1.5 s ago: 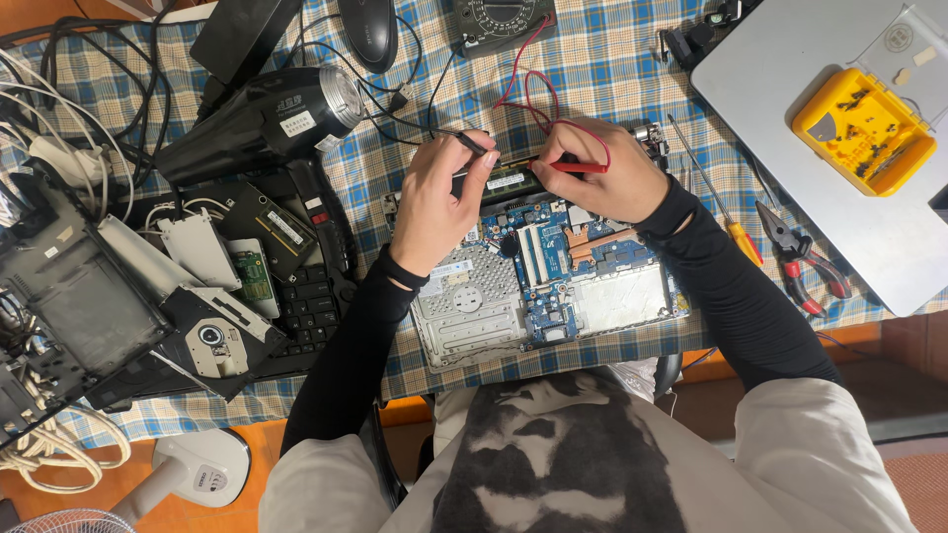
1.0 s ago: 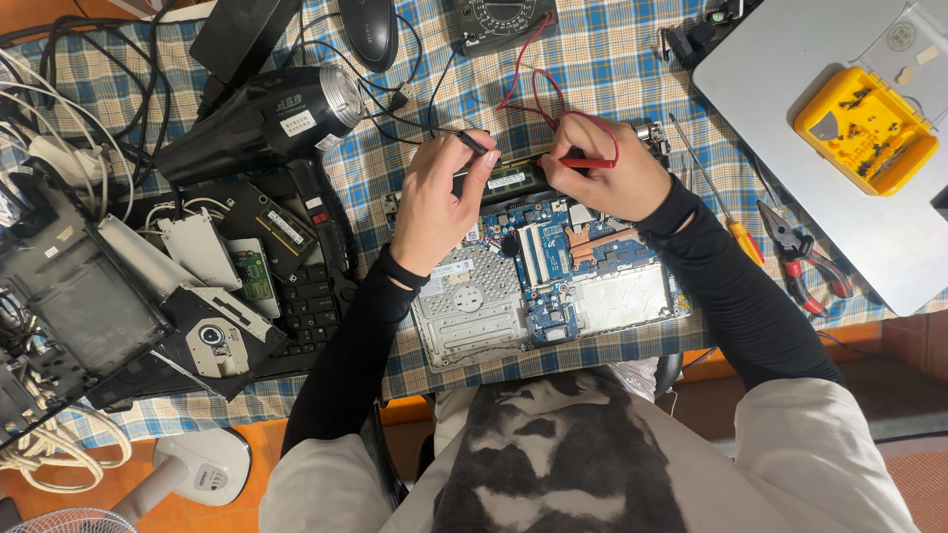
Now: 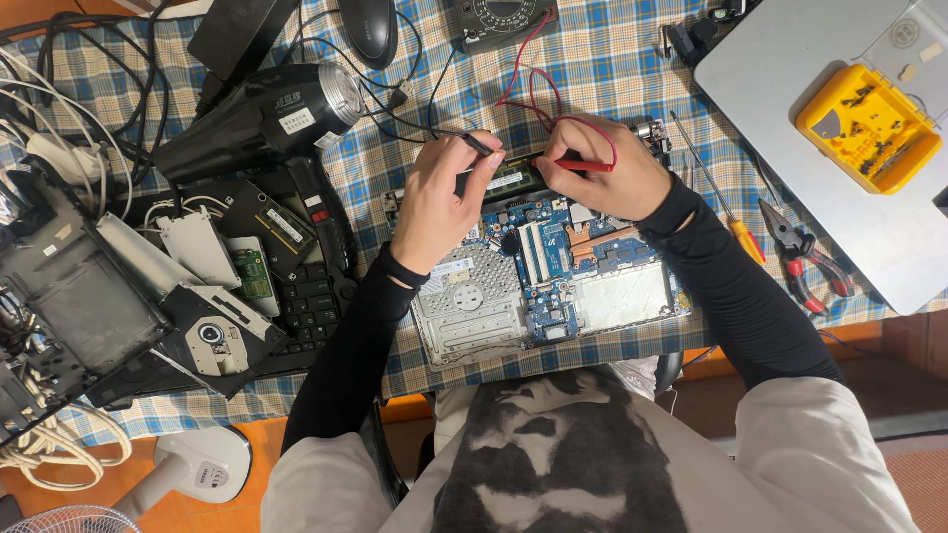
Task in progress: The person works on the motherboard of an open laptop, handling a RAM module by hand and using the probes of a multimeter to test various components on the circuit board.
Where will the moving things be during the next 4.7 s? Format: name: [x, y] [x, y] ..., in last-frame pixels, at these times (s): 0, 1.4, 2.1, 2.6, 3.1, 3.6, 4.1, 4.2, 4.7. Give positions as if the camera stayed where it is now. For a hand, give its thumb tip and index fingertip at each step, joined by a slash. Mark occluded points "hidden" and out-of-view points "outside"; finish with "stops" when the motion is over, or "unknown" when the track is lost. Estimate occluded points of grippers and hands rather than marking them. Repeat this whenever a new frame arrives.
black multimeter probe: [478, 147] [477, 146] [475, 144] [474, 143] [474, 143] [475, 142] [465, 137] stops
left hand: [497, 157]/[492, 145] [495, 157]/[491, 143] [493, 157]/[489, 143] [492, 156]/[488, 142] [493, 156]/[488, 142] [492, 156]/[487, 142] [479, 152]/[478, 137] [477, 151]/[476, 135] [470, 150]/[475, 128]

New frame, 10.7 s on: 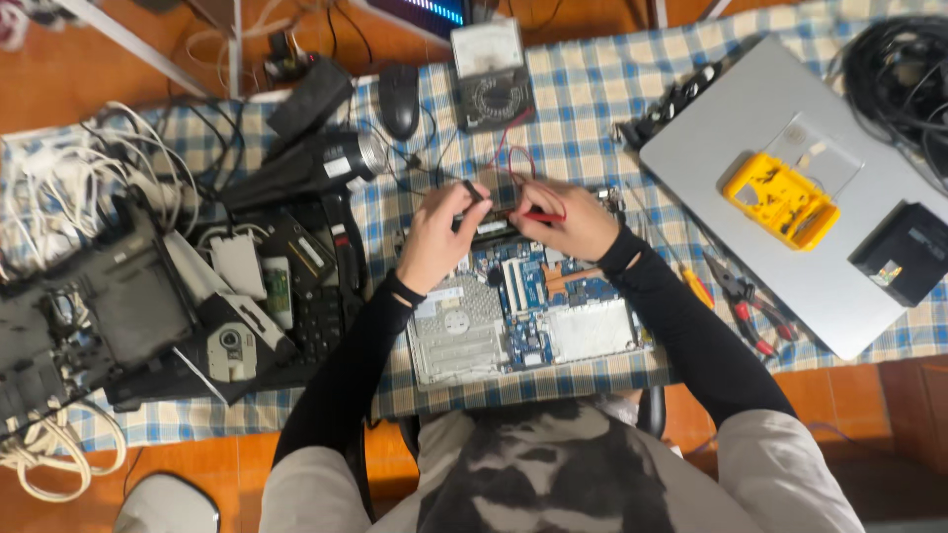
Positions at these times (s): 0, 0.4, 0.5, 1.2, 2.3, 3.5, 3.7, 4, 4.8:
black multimeter probe: [472, 192] [470, 191] [471, 192] [472, 197] [474, 205] [469, 212] [466, 209] [449, 206] [451, 205]
red multimeter probe: [539, 216] [536, 216] [536, 216] [536, 220] [540, 228] [541, 235] stops
left hand: [486, 207]/[479, 195] [484, 204]/[478, 193] [484, 205]/[479, 195] [485, 209]/[482, 201] [487, 217]/[483, 207] [481, 223]/[476, 215] [479, 223]/[474, 213] [464, 220]/[458, 210] [464, 221]/[458, 211]
right hand: [515, 225]/[525, 215] [511, 221]/[525, 215] [511, 221]/[525, 215] [511, 226]/[524, 219] [513, 233]/[529, 226] [511, 239]/[532, 235] stops

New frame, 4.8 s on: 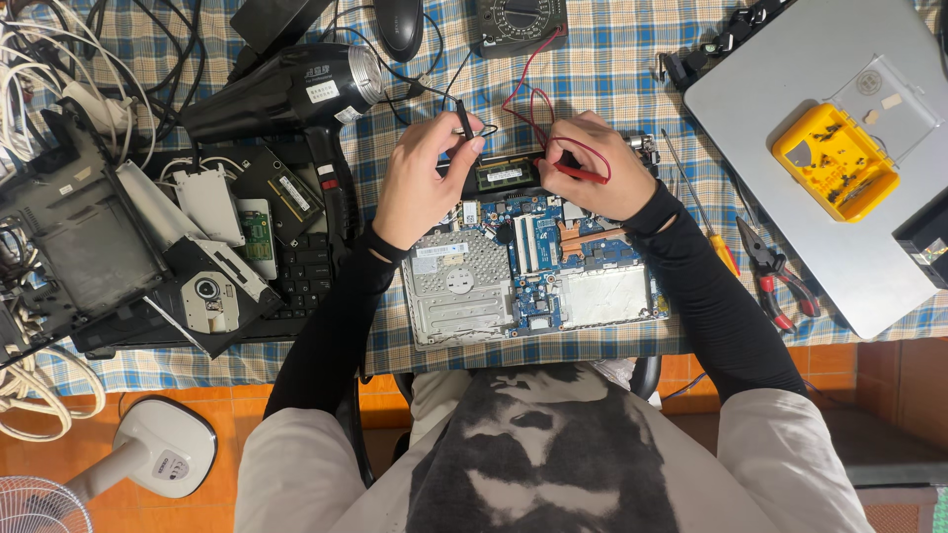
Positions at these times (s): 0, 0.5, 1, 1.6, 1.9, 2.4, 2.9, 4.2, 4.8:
black multimeter probe: [465, 121] [474, 131] [479, 138] [481, 140] [481, 141] [479, 142] [482, 144] [476, 136] [471, 131]
red multimeter probe: [575, 172] [572, 175] [570, 176] [560, 158] [558, 160] [571, 154] [563, 161] [567, 163] [576, 161]
left hand: [481, 144]/[474, 129] [492, 148]/[487, 139] [497, 152]/[490, 144] [498, 154]/[495, 145] [499, 156]/[497, 145] [498, 156]/[496, 145] [498, 158]/[497, 146] [490, 151]/[485, 144] [483, 147]/[479, 141]
right hand: [540, 170]/[560, 168] [537, 173]/[559, 170] [537, 177]/[558, 170] [525, 183]/[531, 159] [523, 183]/[525, 154] [539, 164]/[547, 151] [535, 173]/[544, 164] [540, 174]/[548, 167] [548, 168]/[559, 165]

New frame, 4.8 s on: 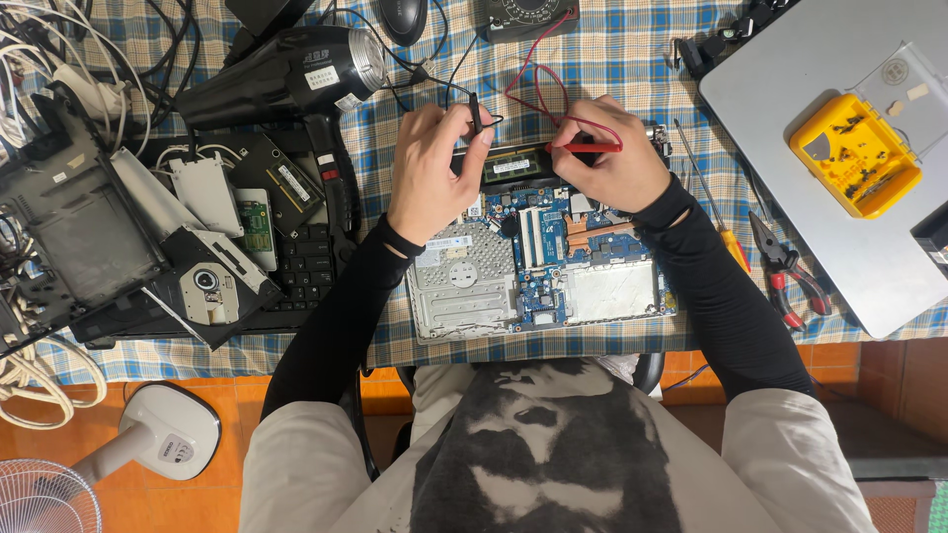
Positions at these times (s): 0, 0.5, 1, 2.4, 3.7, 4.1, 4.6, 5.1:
black multimeter probe: [476, 116] [461, 111] [467, 111] [449, 103] [473, 116] stops
red multimeter probe: [584, 148] [580, 141] [569, 138] [554, 151] stops
left hand: [488, 132]/[483, 126] [481, 124]/[474, 119] [485, 125]/[478, 117] [471, 118]/[463, 105] [495, 132]/[479, 124] stops
right hand: [554, 155]/[566, 152] [540, 145]/[536, 127] [530, 167]/[531, 140] [521, 172]/[523, 146] [532, 167]/[541, 156] stops

